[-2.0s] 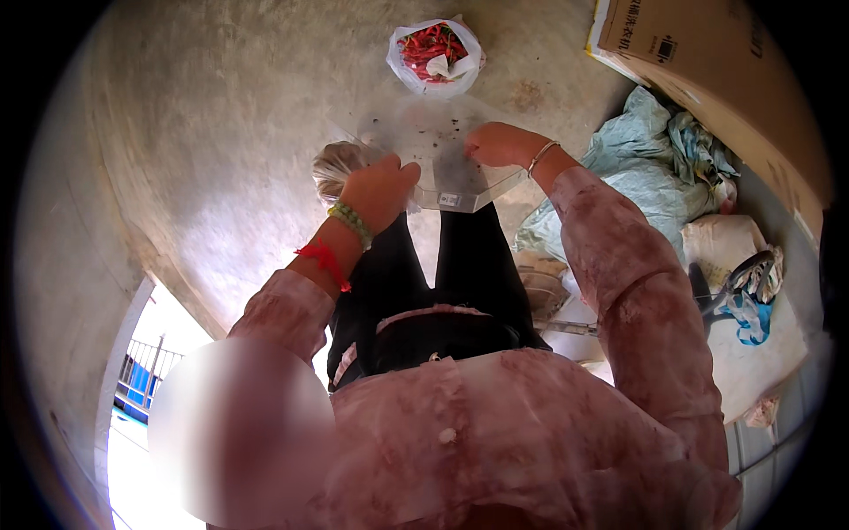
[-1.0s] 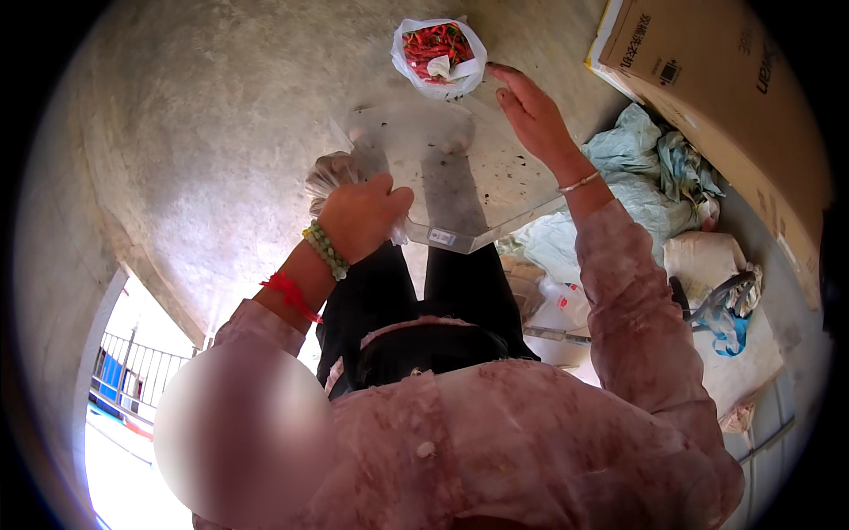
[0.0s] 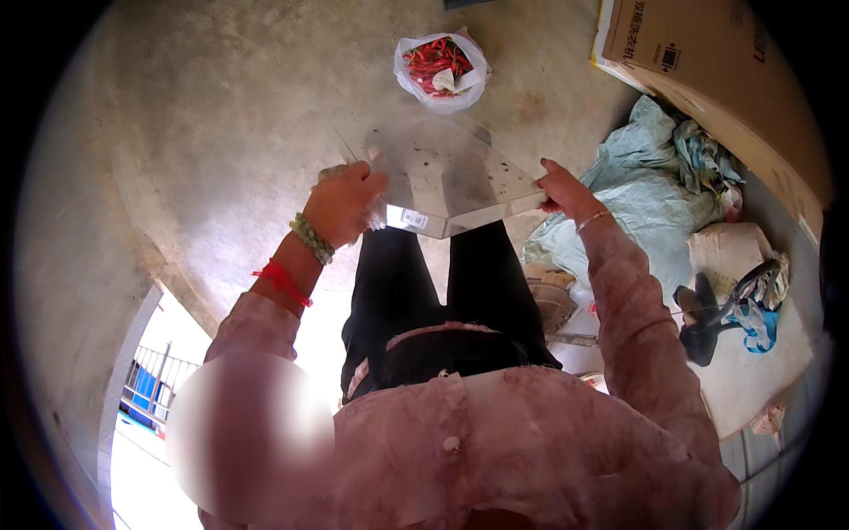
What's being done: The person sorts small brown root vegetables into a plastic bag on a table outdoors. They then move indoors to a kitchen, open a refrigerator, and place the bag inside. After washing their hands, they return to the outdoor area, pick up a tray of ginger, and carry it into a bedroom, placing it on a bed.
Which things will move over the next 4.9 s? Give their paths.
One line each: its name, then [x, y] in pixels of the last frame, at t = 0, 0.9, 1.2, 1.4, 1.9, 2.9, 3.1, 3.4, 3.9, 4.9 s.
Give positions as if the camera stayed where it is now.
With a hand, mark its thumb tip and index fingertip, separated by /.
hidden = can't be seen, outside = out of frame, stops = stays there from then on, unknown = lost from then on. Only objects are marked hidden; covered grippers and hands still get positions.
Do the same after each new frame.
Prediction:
clear plastic tray: [444, 172] [528, 224] [560, 311] [544, 366] [552, 446] [570, 423] hidden hidden hidden hidden
plastic bag of brown root vegetables: [336, 178] [343, 286] [377, 290] [413, 309] [525, 344] [531, 386] [514, 380] [426, 320] [321, 220] [352, 157]
left hand: [366, 209]/[371, 197] [337, 263]/[333, 244] [368, 257]/[379, 249] [426, 290]/[432, 280] [573, 343]/[573, 331] [560, 394]/[560, 381] [535, 371]/[537, 360] [451, 319]/[458, 318] [312, 224]/[314, 215] [342, 157]/[347, 155]
right hand: [536, 177]/[540, 158] [592, 273]/[586, 265] [557, 374]/[555, 366] [528, 424]/[534, 411] [517, 452]/[516, 448] [582, 418]/[585, 411] [587, 385]/[590, 373] [529, 300]/[520, 278] [435, 159]/[432, 153] [417, 102]/[416, 99]

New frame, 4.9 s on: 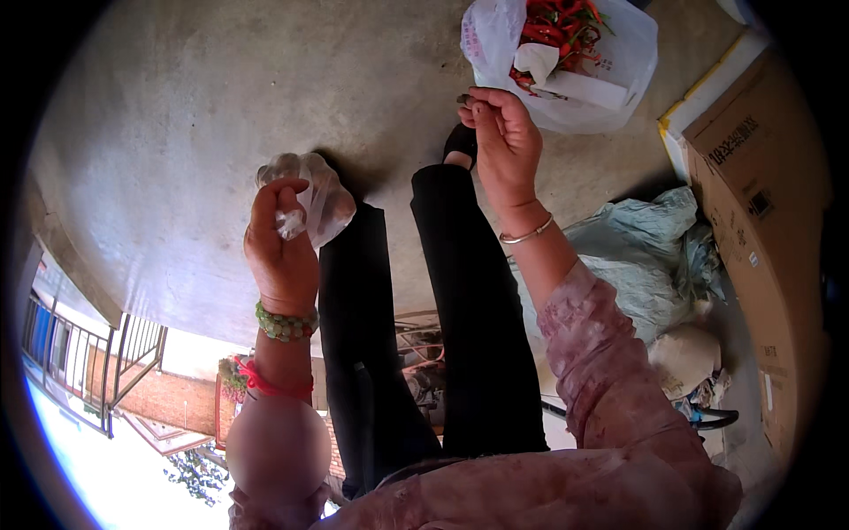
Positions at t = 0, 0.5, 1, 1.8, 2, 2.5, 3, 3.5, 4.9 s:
plastic bag of brown root vegetables: [310, 195] [365, 292] outside hidden hidden hidden hidden hidden hidden
left hand: [289, 192]/[300, 184] [324, 291]/[334, 274] outside unknown
right hand: [475, 101]/[474, 93] [567, 53]/[573, 48] [770, 186]/[727, 112] unknown

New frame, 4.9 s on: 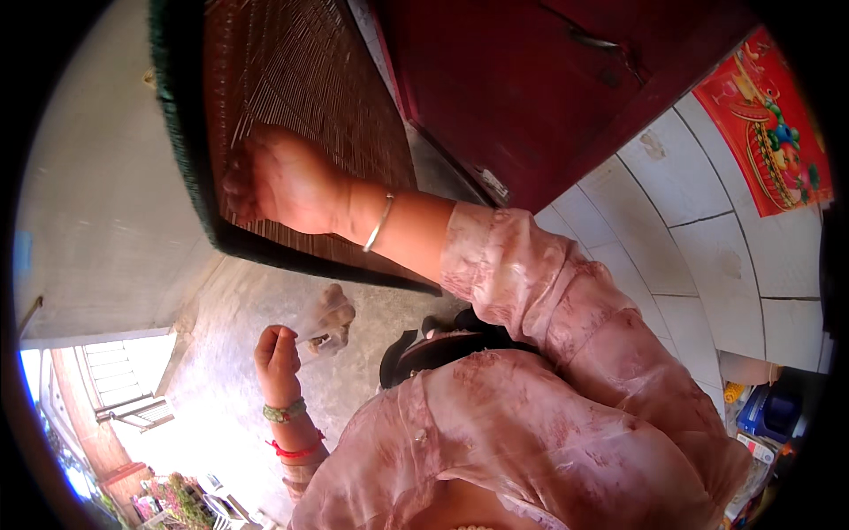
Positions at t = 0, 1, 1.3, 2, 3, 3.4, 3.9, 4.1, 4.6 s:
plastic bag of brown root vegetables: [328, 319] [276, 156] [269, 121] [316, 63] [596, 36] [662, 45] [709, 59] [714, 54] [731, 62]
bamboo door curtain: [299, 119] [193, 90] [208, 74] outside hidden hidden hidden hidden hidden
red door: [544, 86] [544, 86] [544, 86] [527, 38] outside outside outside outside hidden
left hand: [284, 327]/[293, 336] [288, 178]/[285, 165] [232, 127]/[230, 130] [284, 68]/[283, 68] [589, 34]/[586, 32] [693, 59]/[697, 61] [706, 64]/[708, 53] [710, 56]/[713, 54] [728, 60]/[730, 62]
right hand: [254, 123]/[239, 166] [104, 188]/[122, 213] [357, 51]/[366, 60] [564, 72]/[560, 75] [607, 55]/[610, 38] [674, 51]/[673, 50] [708, 50]/[708, 50] [714, 47]/[712, 44] [729, 49]/[728, 49]

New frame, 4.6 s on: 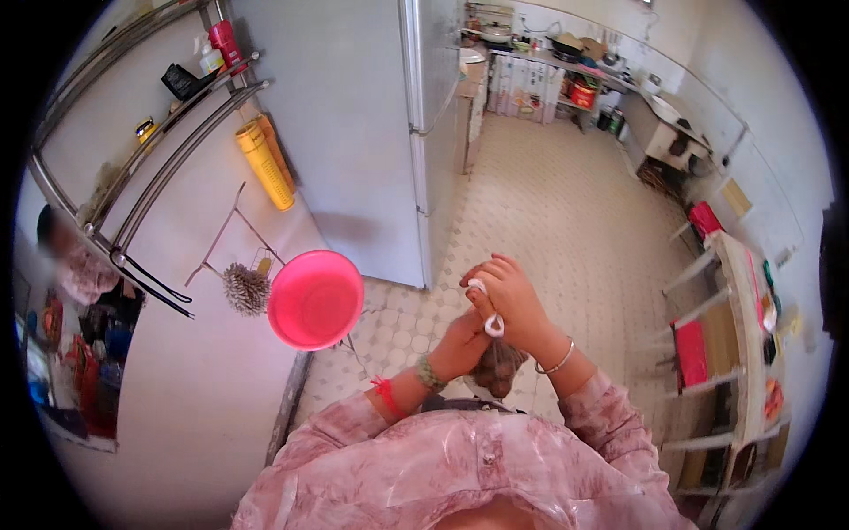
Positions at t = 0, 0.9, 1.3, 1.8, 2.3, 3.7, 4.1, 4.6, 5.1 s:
plastic bag of brown root vegetables: [497, 362] [401, 221] [414, 196] [455, 152] [440, 90] [400, 74] [397, 62] [343, 64] [352, 66]
silver refrigerator door: [435, 64] [428, 63] [477, 60] [518, 60] [529, 75] [519, 74] [517, 70] hidden hidden
left hand: [488, 331]/[499, 317] [379, 202]/[389, 209] [394, 173]/[402, 183] [437, 131]/[440, 136] [421, 69]/[425, 75] [389, 55]/[386, 63] [380, 48]/[384, 53] [332, 55]/[330, 57] [347, 64]/[344, 63]
right hand: [472, 293]/[471, 291] [399, 136]/[405, 131] [458, 133]/[463, 129] [585, 97]/[589, 105] [597, 90]/[597, 89] [604, 91]/[604, 95] [604, 92]/[604, 96] unknown

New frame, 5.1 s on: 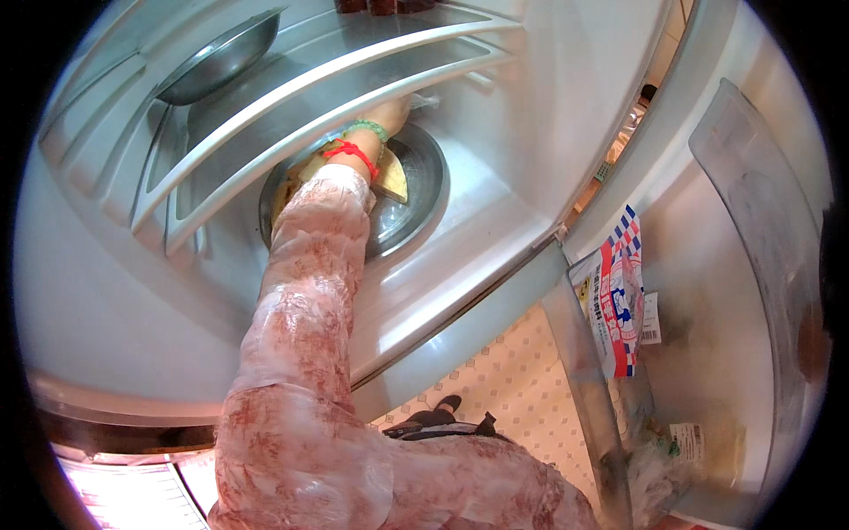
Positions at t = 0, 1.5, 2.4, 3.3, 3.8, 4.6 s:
plastic bag of brown root vegetables: [419, 102] [402, 110] [407, 112] hidden hidden hidden
silver refrigerator door: hidden hidden hidden [416, 337] [556, 374] hidden
left hand: [405, 97]/[405, 91] [371, 124]/[357, 113] [386, 92]/[375, 83] [234, 466]/[148, 465] outside [746, 417]/[762, 405]

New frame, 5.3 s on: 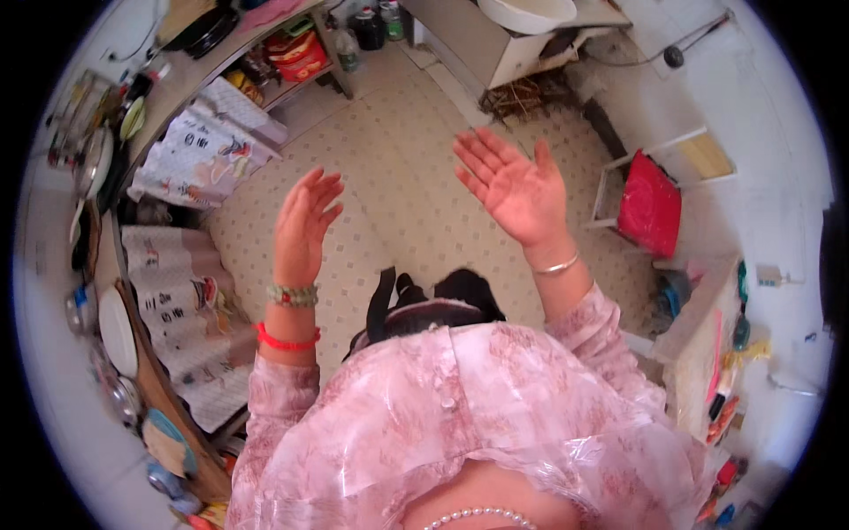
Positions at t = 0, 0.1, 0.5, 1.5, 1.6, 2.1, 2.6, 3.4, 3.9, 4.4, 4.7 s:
left hand: [299, 191]/[322, 172] [308, 108]/[349, 97] [312, 28]/[345, 21] outside outside outside outside outside outside outside outside
right hand: [540, 137]/[479, 133] [524, 72]/[458, 69] outside outside outside outside outside outside outside outside outside

